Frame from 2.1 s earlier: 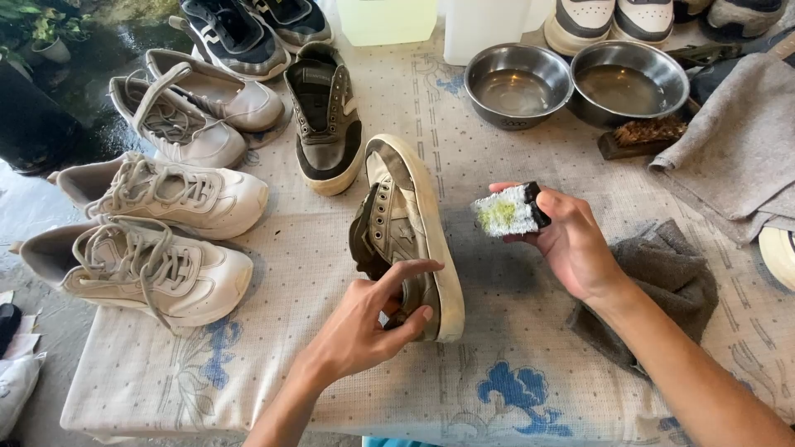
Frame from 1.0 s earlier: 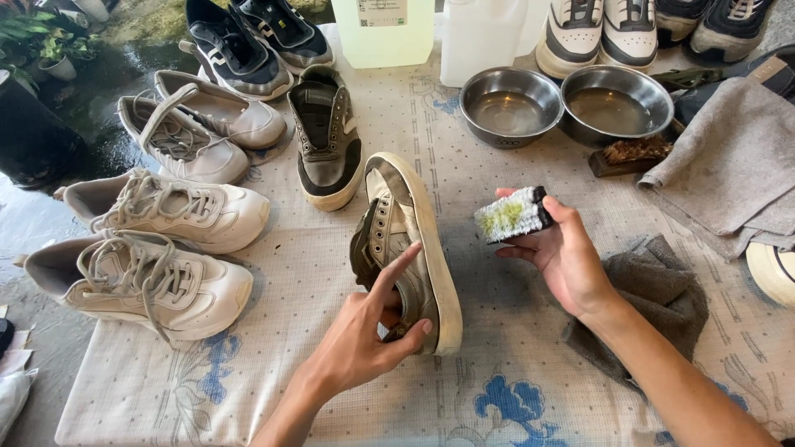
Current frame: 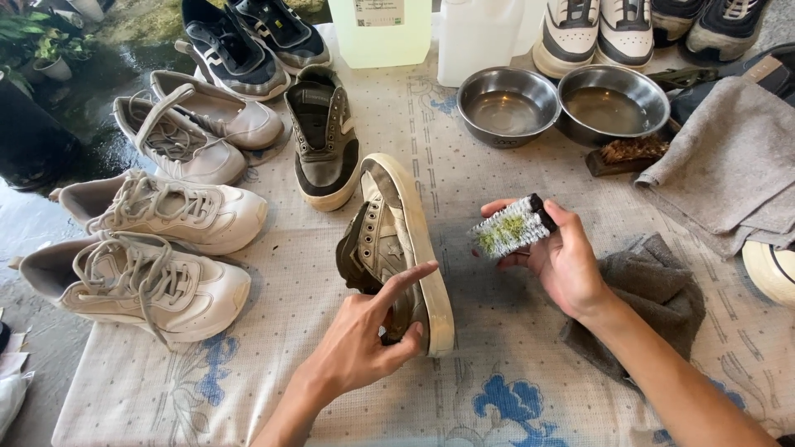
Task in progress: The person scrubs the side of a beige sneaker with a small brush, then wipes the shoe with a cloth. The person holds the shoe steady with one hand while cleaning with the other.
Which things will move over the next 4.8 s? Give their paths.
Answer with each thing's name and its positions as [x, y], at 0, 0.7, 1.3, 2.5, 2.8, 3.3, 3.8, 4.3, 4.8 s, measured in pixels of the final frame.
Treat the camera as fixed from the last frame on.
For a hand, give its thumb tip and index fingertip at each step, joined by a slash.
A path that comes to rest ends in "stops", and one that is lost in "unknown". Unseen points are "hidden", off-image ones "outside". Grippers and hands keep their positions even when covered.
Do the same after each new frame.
small black brush with white bristles: [513, 227] [512, 212] [513, 221] [513, 221] [513, 221] [513, 221] [513, 221] [513, 221] [532, 224]
left hand: [421, 327]/[435, 262] [414, 333]/[432, 251] [416, 332]/[431, 249] [415, 333]/[423, 243] [414, 333]/[424, 243] [413, 333]/[423, 243] [413, 334]/[422, 246] [415, 332]/[408, 238] [425, 326]/[407, 239]
right hand: [548, 203]/[491, 214] [548, 207]/[548, 190] [456, 287]/[449, 268] [543, 238]/[531, 202] [518, 257]/[506, 239] [534, 193]/[509, 181] [535, 205]/[527, 170] [549, 215]/[548, 189] [538, 249]/[538, 206]

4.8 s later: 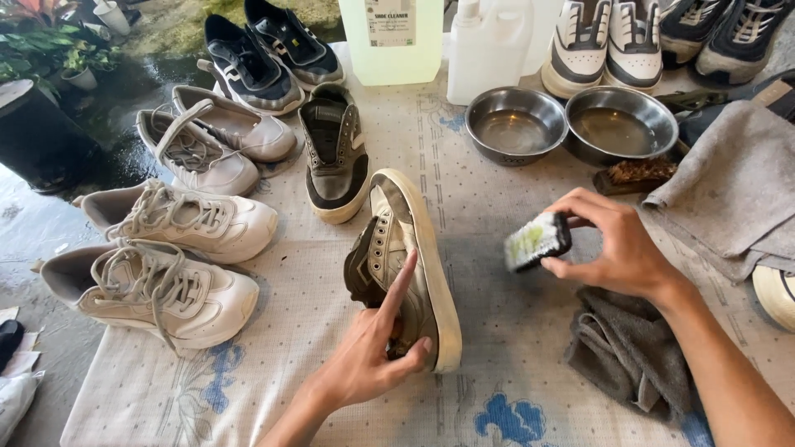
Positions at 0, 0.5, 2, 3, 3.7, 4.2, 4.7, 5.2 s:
beige and olive laceless sneaker: [406, 268] [405, 261] [422, 249] [425, 252] stops
small black brush with white bristles: [538, 242] [507, 281] [475, 310] [472, 266] [482, 294] [483, 293] [483, 275] [486, 314]
left hand: [429, 340]/[414, 253] [426, 327]/[409, 239] [434, 308]/[433, 223] [433, 310]/[435, 222] [443, 348]/[440, 231] [443, 311]/[445, 228] [444, 312]/[448, 233] [447, 303]/[450, 222]
right hand: [544, 267]/[545, 224] [503, 280]/[494, 215] [480, 373]/[463, 287] [476, 317]/[453, 245] [496, 349]/[468, 263] [493, 350]/[468, 264] [483, 334]/[473, 253] [475, 369]/[478, 296]

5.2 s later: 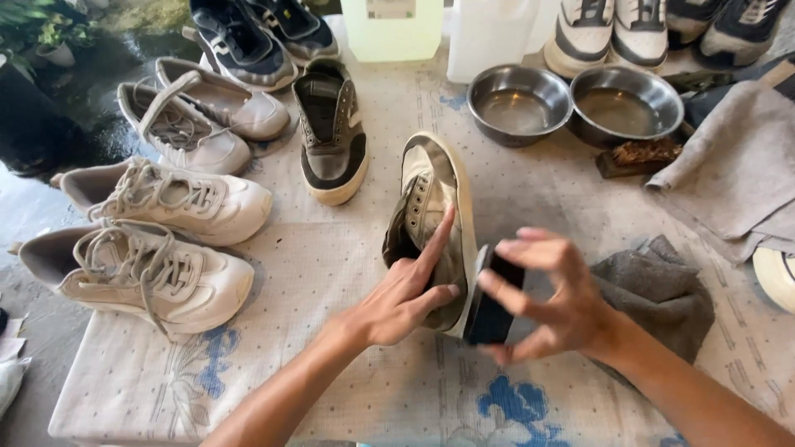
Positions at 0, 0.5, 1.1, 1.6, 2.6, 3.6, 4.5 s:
small black brush with white bristles: [493, 297] [473, 332] [468, 334] [508, 288] [490, 297] [479, 327] [490, 268]
left hand: [451, 286]/[454, 203] [448, 295]/[461, 210] [441, 289]/[464, 206] [440, 287]/[469, 210] [431, 294]/[460, 215] stops
right hand: [478, 353]/[484, 279] [455, 382]/[460, 333] [453, 379]/[450, 340] [477, 336]/[504, 265] [476, 346]/[485, 288] [468, 381]/[465, 330] [479, 316]/[478, 247]

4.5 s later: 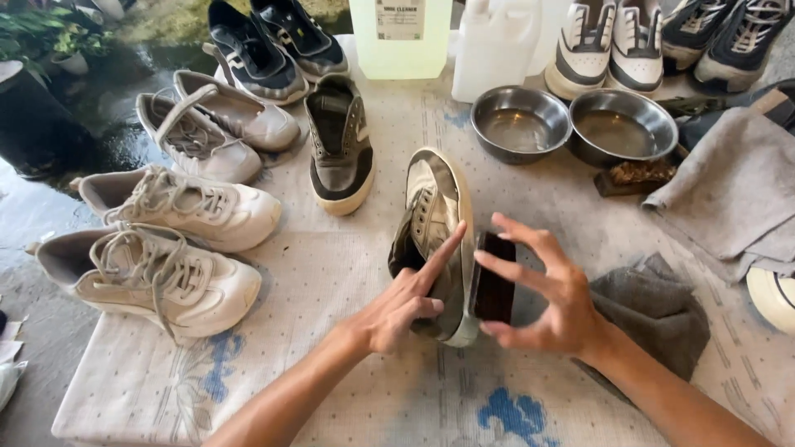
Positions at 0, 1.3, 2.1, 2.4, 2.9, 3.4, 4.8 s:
small black brush with white bristles: [492, 279] [495, 314] [491, 297] [487, 290] [491, 300] [487, 311] [471, 345]
left hand: [435, 301]/[462, 224] [442, 330]/[446, 223] [460, 351]/[447, 219] [451, 340]/[449, 224] [444, 304]/[449, 226] [448, 306]/[452, 226] [453, 300]/[459, 225]
right hand: [481, 327]/[481, 259] [511, 361]/[483, 292] [499, 349]/[482, 276] [492, 346]/[477, 273] [487, 357]/[491, 282] [478, 368]/[480, 295] [442, 370]/[446, 341]

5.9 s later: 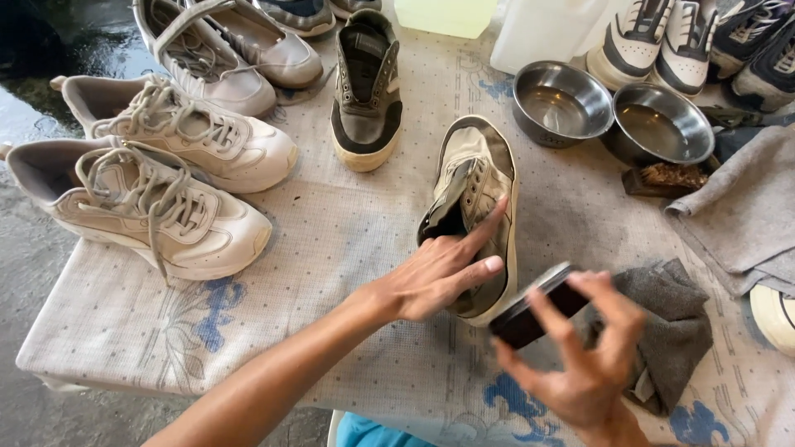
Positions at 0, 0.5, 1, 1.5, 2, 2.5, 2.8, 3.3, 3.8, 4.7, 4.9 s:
small black brush with white bristles: [539, 307] [540, 271] [538, 247] [521, 279] [517, 295] [531, 268] [531, 267] [523, 289] [522, 265] [535, 264] [530, 276]
left hand: [499, 263]/[505, 196] [489, 261]/[502, 195] [479, 267]/[494, 199] [467, 275]/[486, 202] [471, 298]/[486, 199] [484, 297]/[496, 197] [479, 288]/[495, 200] [474, 278]/[495, 195] [476, 332]/[496, 199] [484, 336]/[497, 198] [485, 342]/[496, 196]
right hand: [495, 332]/[541, 288] [510, 316]/[536, 250] [506, 290]/[526, 226] [496, 328]/[498, 271] [490, 342]/[490, 290] [503, 313]/[519, 252] [506, 308]/[520, 244] [502, 336]/[510, 271] [501, 312]/[511, 252] [504, 312]/[532, 251] [495, 320]/[517, 263]

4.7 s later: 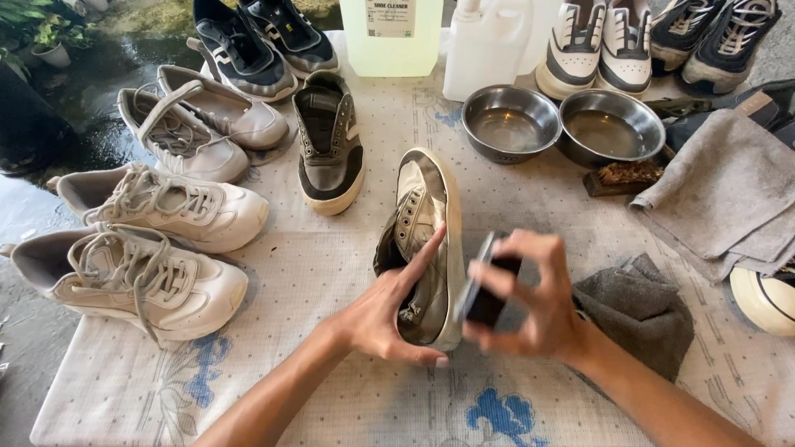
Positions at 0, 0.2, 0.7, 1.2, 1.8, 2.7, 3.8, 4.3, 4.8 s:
small black brush with white bristles: [487, 281] [483, 293] [475, 312] [478, 314] [485, 318] [490, 254] [485, 256] [489, 246] [487, 280]
left hand: [444, 357]/[441, 224] [443, 364]/[439, 223] [449, 361]/[445, 222] [443, 369]/[451, 231] [444, 370]/[459, 237] [457, 366]/[458, 234] [447, 361]/[451, 228] [446, 360]/[450, 228] [437, 372]/[451, 237]
right hand: [467, 331]/[480, 269] [458, 341]/[468, 283] [459, 367]/[454, 309] [450, 359]/[454, 297] [458, 362]/[461, 301] [468, 288]/[475, 241] [478, 300]/[479, 250] [472, 287]/[479, 238] [473, 329]/[475, 277]

